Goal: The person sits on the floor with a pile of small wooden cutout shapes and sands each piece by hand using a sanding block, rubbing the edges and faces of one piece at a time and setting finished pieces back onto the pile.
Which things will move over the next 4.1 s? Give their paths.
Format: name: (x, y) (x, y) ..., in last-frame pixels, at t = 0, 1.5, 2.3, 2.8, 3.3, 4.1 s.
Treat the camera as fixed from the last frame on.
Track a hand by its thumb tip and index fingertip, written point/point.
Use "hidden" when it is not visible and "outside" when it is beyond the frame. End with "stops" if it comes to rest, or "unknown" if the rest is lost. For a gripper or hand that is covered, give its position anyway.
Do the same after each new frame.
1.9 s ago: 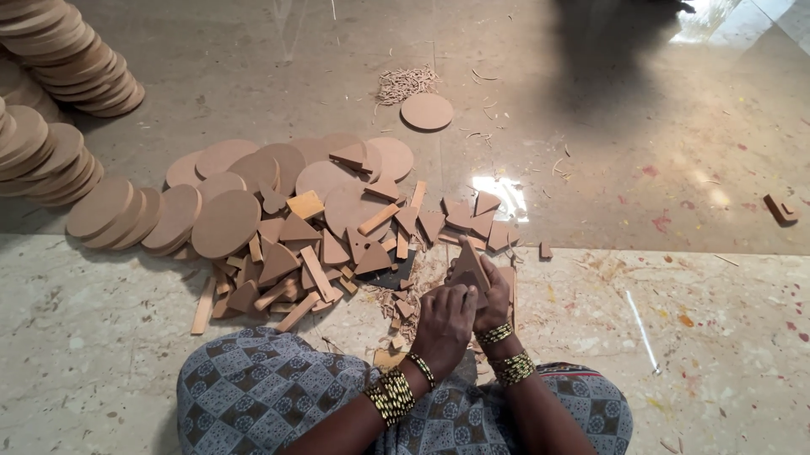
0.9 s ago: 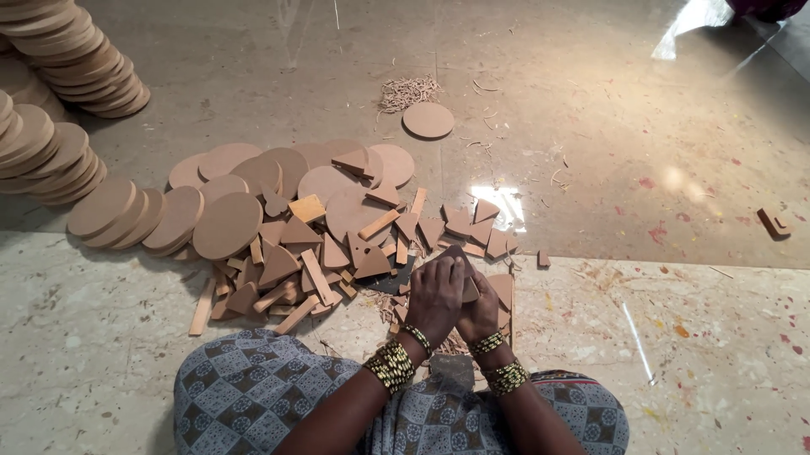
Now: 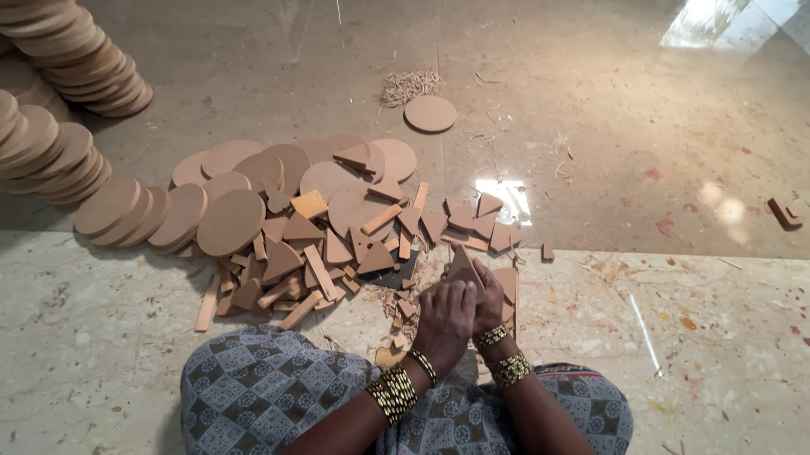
dark brown sandpaper pad: (453, 288) (385, 278) (324, 270) (466, 303) (471, 303) (423, 294)
rounded triangular wooden cutout: (464, 272) (413, 292) (306, 257) stops
rounded triangular wooden cutout: (509, 315) (509, 315) (509, 315) hidden hidden (414, 285)
left hand: (461, 311)/(466, 280) (380, 282)/(380, 276) (324, 262)/(325, 252) (469, 272)/(466, 292) (457, 275)/(473, 289) (386, 260)/(419, 263)
right hand: (463, 262)/(452, 242) (406, 265)/(396, 266) (312, 263)/(322, 231) (447, 280)/(469, 269) (462, 288)/(488, 272) (425, 272)/(421, 266)

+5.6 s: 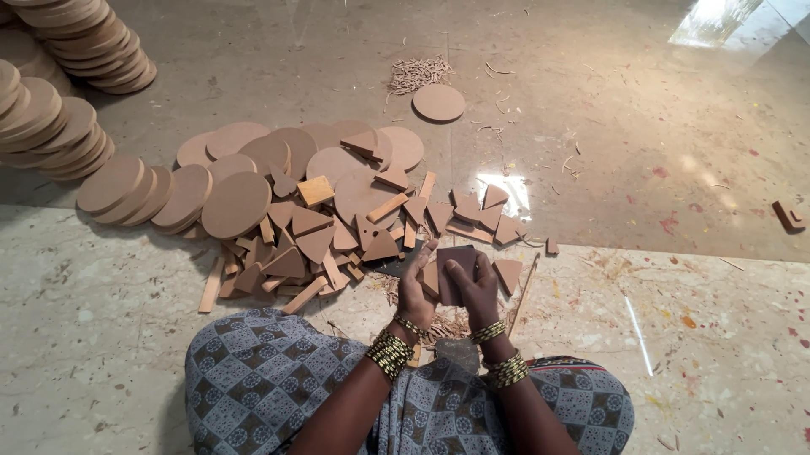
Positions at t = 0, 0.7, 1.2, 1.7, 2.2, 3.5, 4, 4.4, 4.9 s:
left hand: (418, 248)/(436, 234) (400, 245)/(424, 231) (403, 246)/(425, 231) (413, 249)/(435, 237) (410, 247)/(435, 238) (387, 245)/(420, 236) (407, 250)/(438, 243) stops
right hand: (449, 260)/(457, 252) (446, 263)/(453, 256) (443, 261)/(452, 253) (449, 258)/(460, 248) (460, 253)/(470, 246) (432, 266)/(437, 256) (451, 257)/(456, 250) (445, 258)/(451, 250) (437, 264)/(441, 255)

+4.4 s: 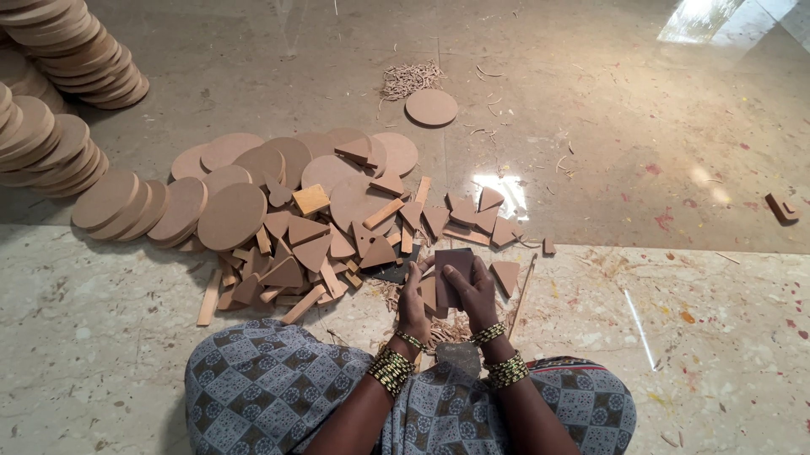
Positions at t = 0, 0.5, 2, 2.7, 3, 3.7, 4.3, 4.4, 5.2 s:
dark brown sandpaper pad: (454, 277) (446, 281) (456, 280) (454, 276) (446, 279) (458, 269) (410, 288) (424, 282) (407, 294)
rounded triangular wooden cutout: (428, 291) (423, 291) (429, 273) (421, 289) (413, 286) (420, 275) (390, 279) (396, 283) (387, 294)
left hand: (407, 258)/(435, 252) (402, 259)/(428, 252) (438, 259)/(402, 231) (394, 251)/(425, 268) (380, 246)/(410, 255) (399, 248)/(428, 247) (371, 254)/(404, 252) (370, 258)/(405, 256) (346, 266)/(395, 268)
right hand: (445, 263)/(450, 255) (437, 269)/(441, 260) (451, 270)/(448, 265) (443, 271)/(449, 250) (435, 274)/(439, 252) (449, 258)/(455, 243) (401, 276)/(414, 266) (414, 275)/(426, 263) (395, 285)/(410, 271)

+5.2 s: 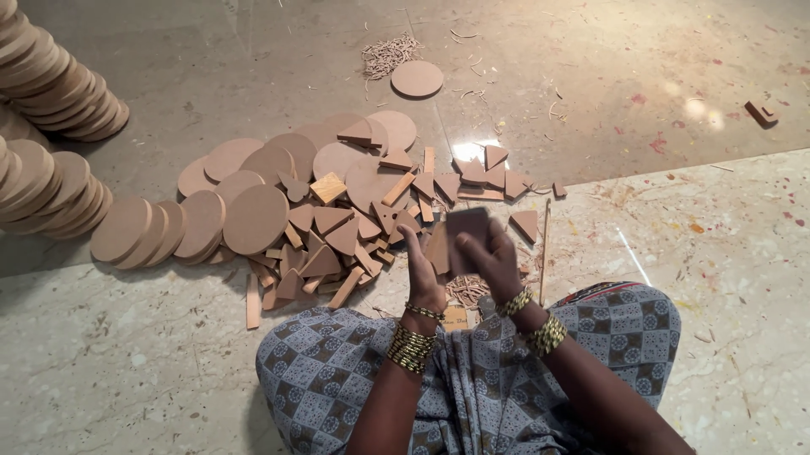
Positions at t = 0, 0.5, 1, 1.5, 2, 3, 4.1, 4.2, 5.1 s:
dark brown sandpaper pad: (467, 240) (457, 255) (463, 255) (487, 239) (483, 242) (486, 234) (472, 251) (475, 244) (481, 243)
rounded triangular wooden cutout: (438, 250) (429, 251) (431, 252) (444, 256) (451, 259) (453, 258) (449, 266) stops
left hand: (398, 230)/(437, 227) (402, 229)/(444, 222) (392, 244)/(429, 230) (398, 239)/(448, 236) (415, 241)/(453, 237) (417, 242)/(437, 216) (433, 241)/(450, 233) (437, 242)/(452, 238) (439, 240)/(456, 240)
right hand: (456, 233)/(463, 220) (445, 246)/(447, 219) (450, 246)/(454, 228) (478, 224)/(479, 215) (475, 233)/(480, 221) (475, 229)/(483, 219) (465, 242)/(472, 232) (469, 237)/(474, 228) (473, 239)/(485, 223)

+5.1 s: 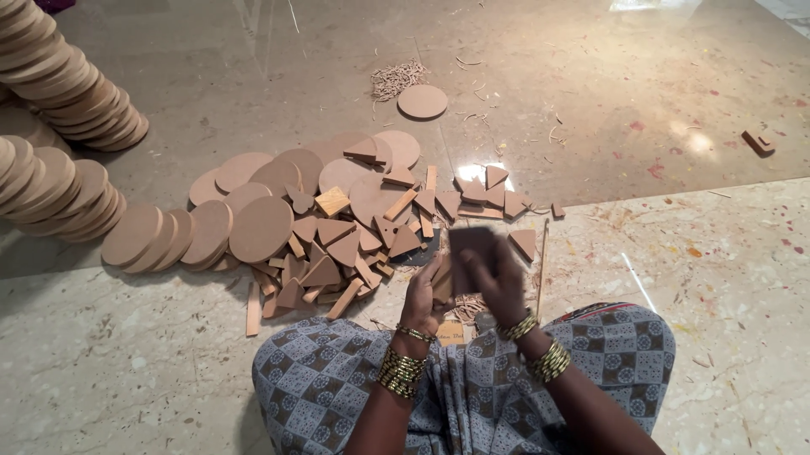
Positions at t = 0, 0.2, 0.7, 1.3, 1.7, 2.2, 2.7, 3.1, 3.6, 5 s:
dark brown sandpaper pad: (473, 258) (464, 269) (465, 275) (472, 267) (471, 260) (473, 254) (475, 252) (449, 263) (446, 262) (481, 254)
rounded triangular wooden cutout: (442, 278) (435, 271) (431, 276) (442, 272) (442, 272) (442, 270) (450, 277) hidden hidden (503, 248)
left hand: (433, 254)/(451, 255) (436, 253)/(447, 248) (434, 261)/(440, 254) (419, 254)/(456, 245) (427, 254)/(449, 247) (416, 244)/(447, 241) (416, 251)/(454, 248) (453, 254)/(453, 248) (439, 251)/(447, 246) (484, 265)/(495, 241)
right hand: (465, 253)/(478, 238) (457, 270)/(469, 254) (460, 272)/(466, 261) (465, 265)/(477, 255) (467, 254)/(475, 249) (467, 248)/(470, 238) (480, 240)/(474, 242) (468, 249)/(473, 224) (476, 252)/(450, 257) (518, 222)/(498, 248)

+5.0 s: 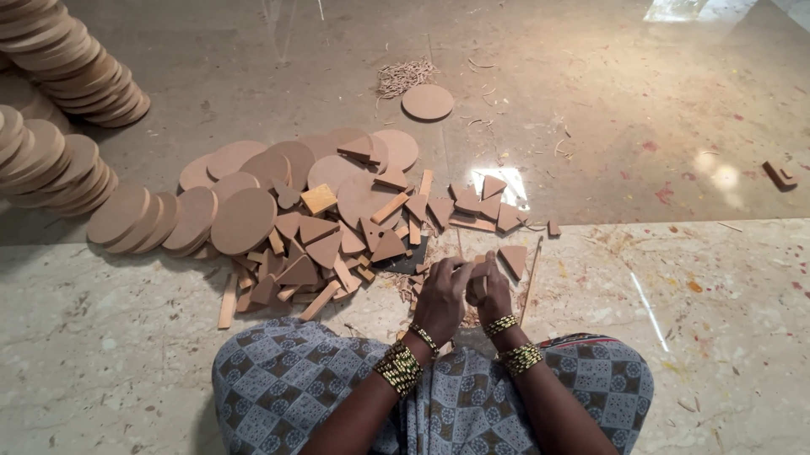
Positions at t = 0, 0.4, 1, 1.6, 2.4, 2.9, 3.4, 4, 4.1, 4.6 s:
dark brown sandpaper pad: (453, 274) (466, 287) (470, 274) (470, 282) (459, 264) (464, 282) (483, 286) (483, 291) (485, 282) (489, 291)
rounded triangular wooden cutout: (476, 270) (483, 268) (488, 265) (494, 263) (478, 262) stops
left hand: (454, 287)/(469, 262) (460, 299)/(470, 269) (465, 288)/(475, 259) (469, 290)/(479, 264) (461, 276)/(464, 249) (468, 289)/(474, 261) (476, 298)/(487, 271) (483, 306)/(492, 277) (479, 290)/(487, 262) (486, 310)/(491, 280)
right hand: (494, 245)/(471, 270) (496, 243)/(474, 261) (459, 268)/(465, 260) (516, 238)/(492, 262) (505, 244)/(478, 236) (502, 249)/(475, 236) (512, 247)/(481, 229) (521, 250)/(481, 235) stops

